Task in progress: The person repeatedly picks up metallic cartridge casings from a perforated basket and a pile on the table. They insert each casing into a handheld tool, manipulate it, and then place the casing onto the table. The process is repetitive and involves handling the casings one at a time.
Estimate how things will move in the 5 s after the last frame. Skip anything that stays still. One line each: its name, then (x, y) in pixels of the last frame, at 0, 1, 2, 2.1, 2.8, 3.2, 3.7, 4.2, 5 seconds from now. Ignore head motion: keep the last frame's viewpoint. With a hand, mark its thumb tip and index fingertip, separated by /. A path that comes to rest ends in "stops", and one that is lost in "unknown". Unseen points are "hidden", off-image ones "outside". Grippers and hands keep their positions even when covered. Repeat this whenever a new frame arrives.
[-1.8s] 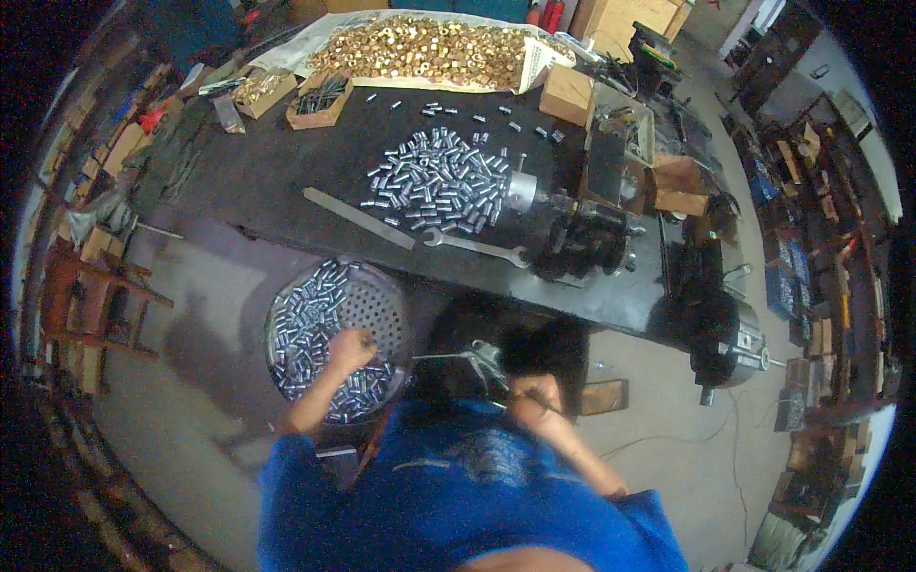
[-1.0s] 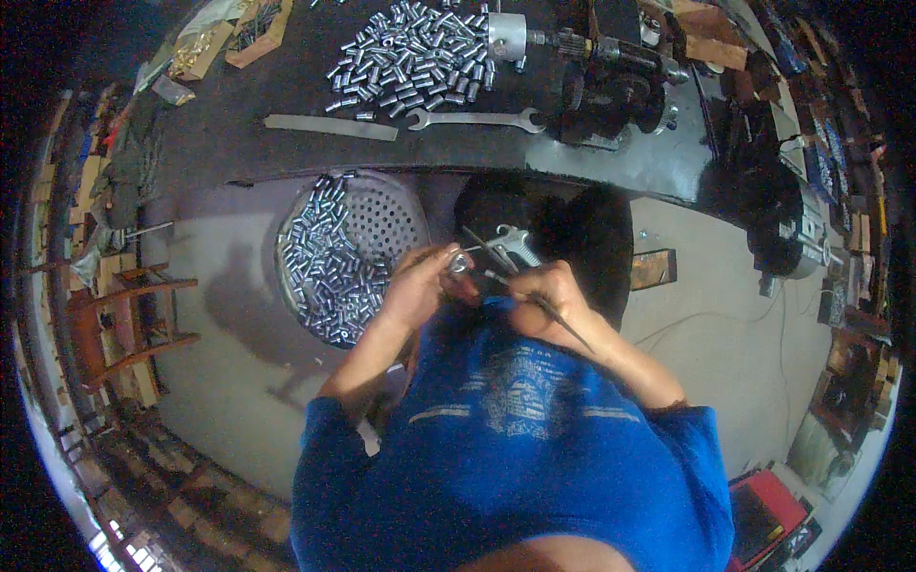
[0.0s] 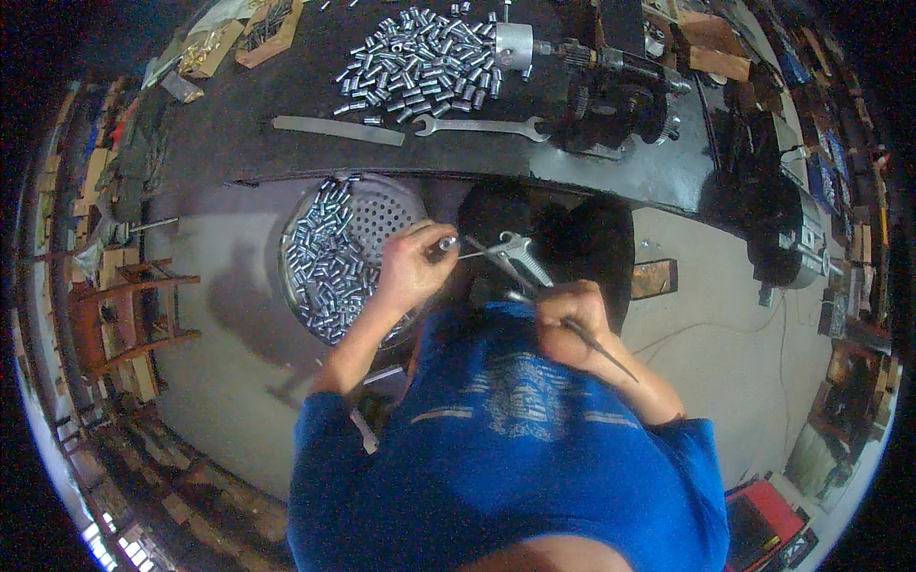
thin metal hand file: (554, 309) (552, 295) (584, 297) (578, 299) (557, 300) (561, 304) stops
small silver metal casing: (445, 245) (446, 227) (440, 93) (420, 58) hidden hidden hidden hidden hidden
left hand: (455, 247)/(454, 235) (446, 231)/(446, 218) (442, 94)/(438, 82) (423, 64)/(418, 43) (364, 258)/(358, 245) (393, 273)/(384, 264) (391, 274)/(383, 265) (389, 266)/(378, 261) (386, 256)/(377, 254)
right hand: (537, 328)/(565, 328) (536, 320)/(569, 313) (557, 302)/(575, 306) (550, 303)/(564, 311) (533, 304)/(538, 310) (537, 307)/(536, 309) (535, 308)/(543, 313) (538, 309)/(543, 313) (537, 313)/(547, 319)

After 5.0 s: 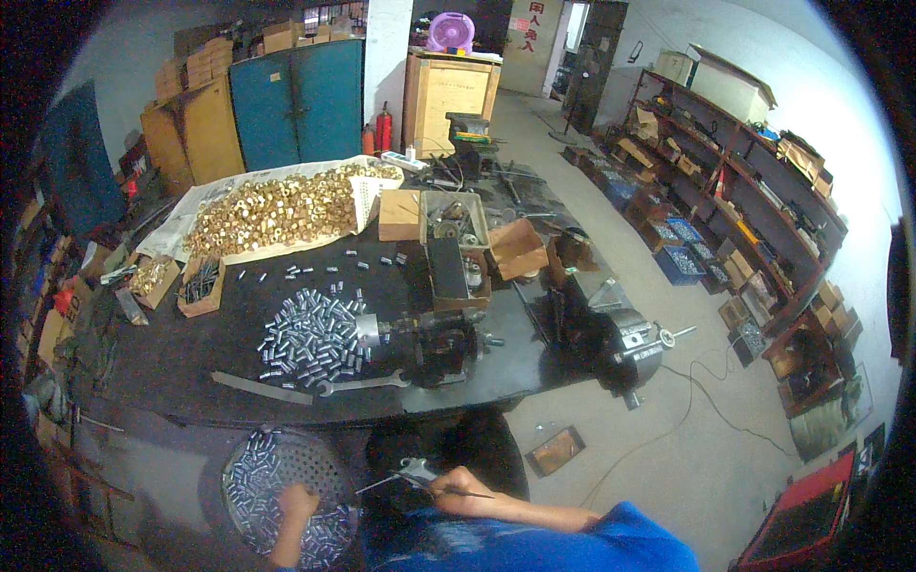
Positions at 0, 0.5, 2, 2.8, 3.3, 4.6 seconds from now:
thin metal hand file: (458, 492) (455, 490) (436, 482) (444, 488) (448, 468) (453, 460)
small silver metal casing: hidden hidden (398, 471) (370, 467) (354, 454) (342, 443)
left hand: (315, 494)/(306, 493) (336, 470)/(339, 472) (407, 474)/(409, 470) (365, 471)/(365, 458) (356, 458)/(350, 449) (345, 448)/(340, 439)
right hand: (438, 500)/(448, 502) (436, 497)/(446, 499) (423, 490)/(430, 494) (434, 505)/(454, 498) (439, 483)/(459, 482) (448, 475)/(463, 471)

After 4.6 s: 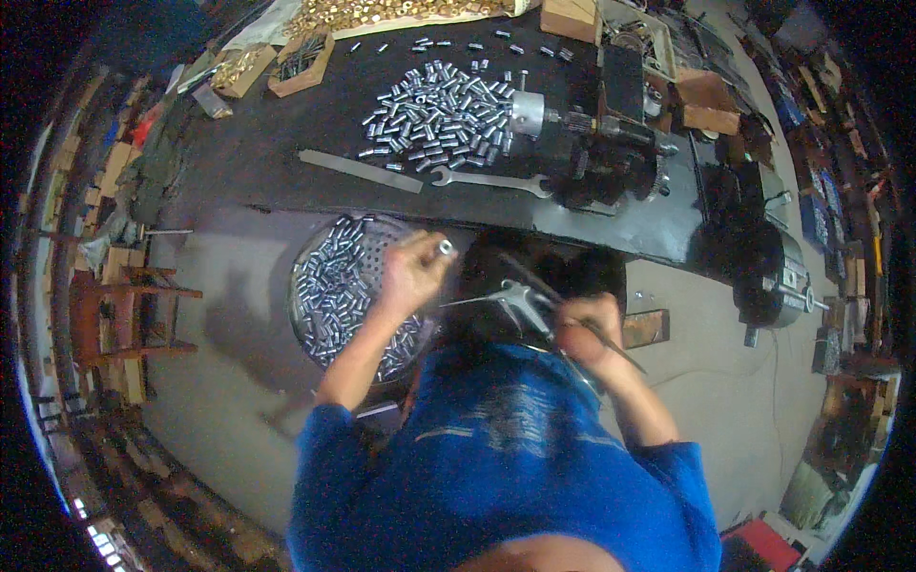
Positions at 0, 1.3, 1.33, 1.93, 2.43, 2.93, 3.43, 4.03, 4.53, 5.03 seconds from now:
thin metal hand file: (575, 315) (584, 350) (583, 349) (573, 346) (570, 348) (544, 341) (521, 329) (539, 337) (560, 325) (545, 334)
small silver metal casing: hidden hidden hidden hidden hidden (478, 312) (490, 322) (504, 320) (499, 308) (511, 310)
left hand: (447, 255)/(444, 244) (371, 181)/(366, 172) (364, 204)/(360, 193) (377, 284)/(365, 285) (383, 285)/(373, 278) (466, 295)/(484, 314) (485, 316)/(489, 315) (495, 316)/(500, 308) (503, 319)/(508, 304) (506, 315)/(510, 308)
right hand: (563, 331)/(580, 333) (556, 357)/(571, 367) (555, 356)/(571, 365) (551, 351)/(565, 359) (550, 356)/(566, 360) (531, 350)/(551, 353) (516, 354)/(530, 352) (522, 353)/(540, 350) (533, 336)/(541, 351) (527, 340)/(534, 346)

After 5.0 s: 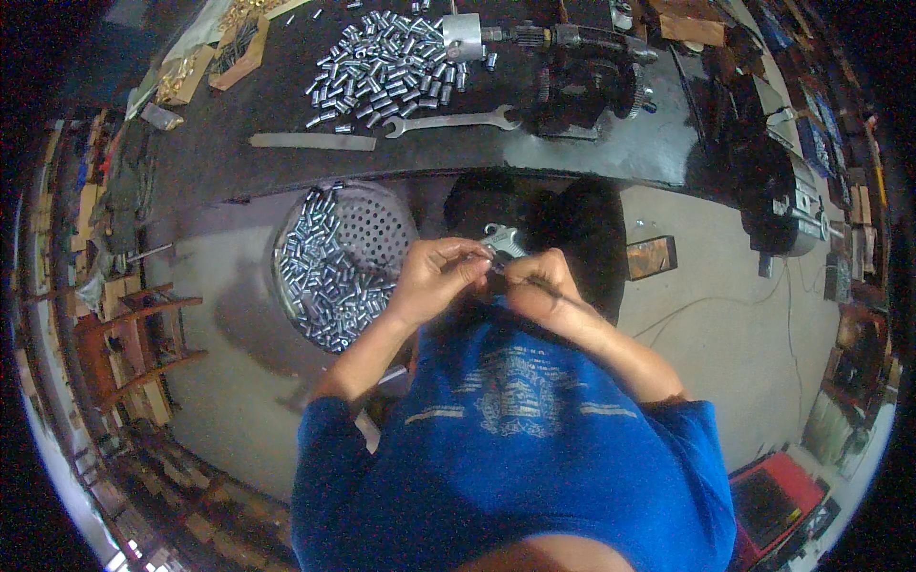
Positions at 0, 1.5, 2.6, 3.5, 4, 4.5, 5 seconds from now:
thin metal hand file: (532, 282) (531, 283) (562, 250) (544, 251) (558, 258) (561, 266) (523, 283)
small silver metal casing: (491, 260) (427, 216) (432, 179) hidden hidden hidden hidden
left hand: (486, 267)/(489, 258) (428, 219)/(425, 207) (436, 181)/(434, 165) (506, 235)/(511, 236) (360, 243)/(359, 233) (342, 245)/(339, 240) (419, 255)/(421, 244)
right hand: (513, 292)/(522, 297) (514, 308)/(546, 298) (550, 268)/(571, 276) (524, 254)/(542, 266) (538, 265)/(554, 278) (542, 273)/(554, 282) (508, 298)/(525, 299)

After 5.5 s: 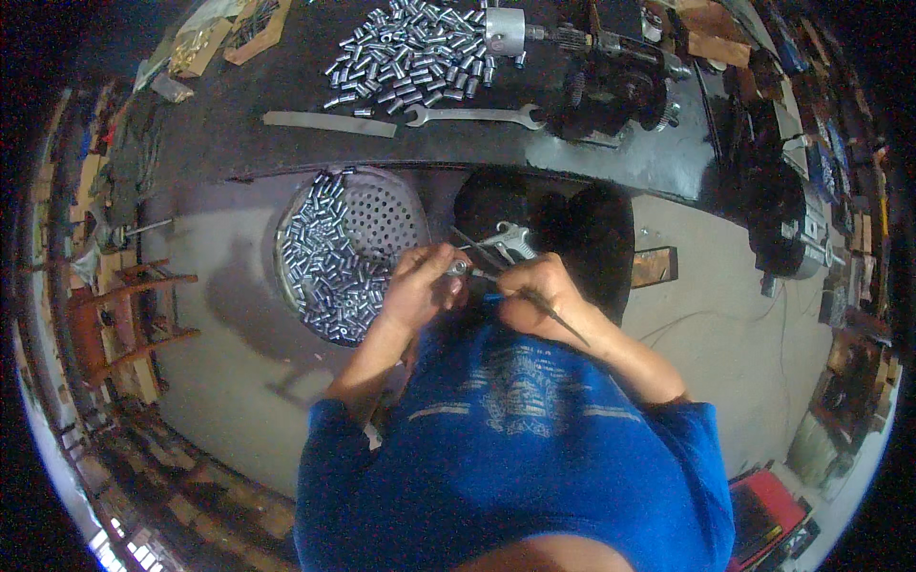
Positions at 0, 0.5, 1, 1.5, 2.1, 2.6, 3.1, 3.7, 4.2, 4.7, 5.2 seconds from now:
thin metal hand file: (524, 287) (527, 285) (563, 308) (551, 310) (579, 289) (566, 302) (553, 299) (539, 296) (537, 287) (531, 282) (558, 317)
small silver metal casing: (459, 267) (478, 259) (443, 243) (456, 251) (442, 105) hidden hidden hidden hidden hidden hidden
small silver metal casing: hidden hidden hidden hidden hidden hidden hidden (427, 239) (465, 257) (483, 258) (439, 238)
left hand: (446, 249)/(463, 263) (483, 270)/(486, 250) (452, 242)/(451, 232) (452, 258)/(457, 240) (447, 114)/(439, 99) (363, 158)/(371, 176) (359, 249)/(355, 244) (416, 237)/(423, 229) (447, 239)/(468, 254) (489, 265)/(493, 251) (449, 239)/(450, 226)
right hand: (509, 304)/(528, 303) (508, 299)/(530, 300) (544, 325)/(571, 321) (527, 329)/(553, 323) (556, 300)/(580, 300) (547, 309)/(568, 309) (535, 308)/(556, 309) (526, 310)/(543, 312) (521, 304)/(540, 304) (512, 297)/(528, 296) (540, 334)/(568, 330)

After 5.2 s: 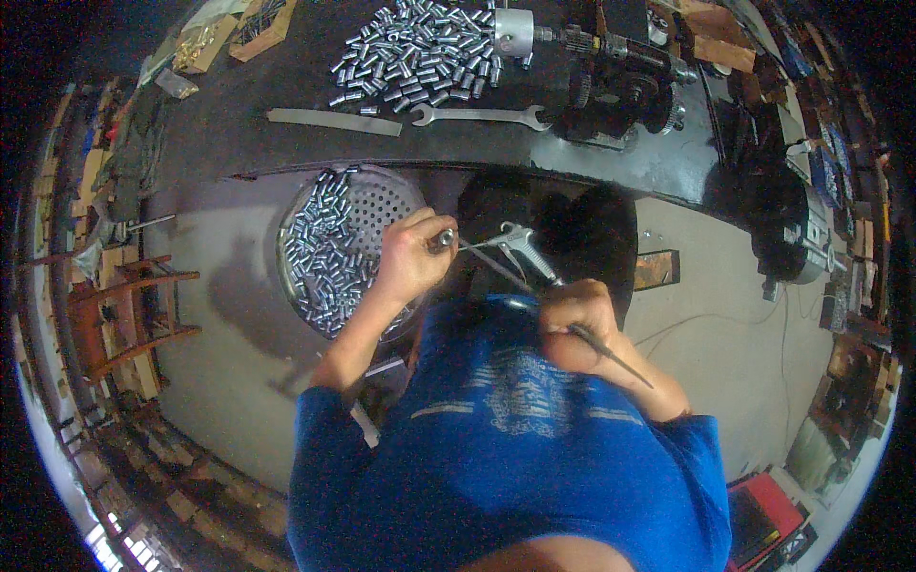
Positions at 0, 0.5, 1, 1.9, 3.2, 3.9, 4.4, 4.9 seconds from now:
thin metal hand file: (563, 317) (517, 278) (575, 301) (571, 298) (522, 290) (566, 315) (554, 316) (596, 298)
small silver metal casing: (444, 237) (483, 255) (428, 43) hidden hidden hidden hidden hidden
small silver metal casing: hidden hidden hidden hidden (483, 278) (451, 243) (468, 253) (448, 173)
left hand: (454, 238)/(456, 225) (484, 259)/(486, 239) (437, 58)/(427, 41) (357, 244)/(350, 245) (477, 265)/(484, 268) (461, 243)/(462, 231) (466, 260)/(470, 243) (451, 179)/(450, 165)
right hand: (544, 334)/(572, 331) (499, 294)/(516, 294) (553, 308)/(570, 312) (550, 306)/(569, 310) (522, 315)/(538, 313) (546, 328)/(575, 329) (530, 329)/(554, 324) (566, 309)/(590, 311)

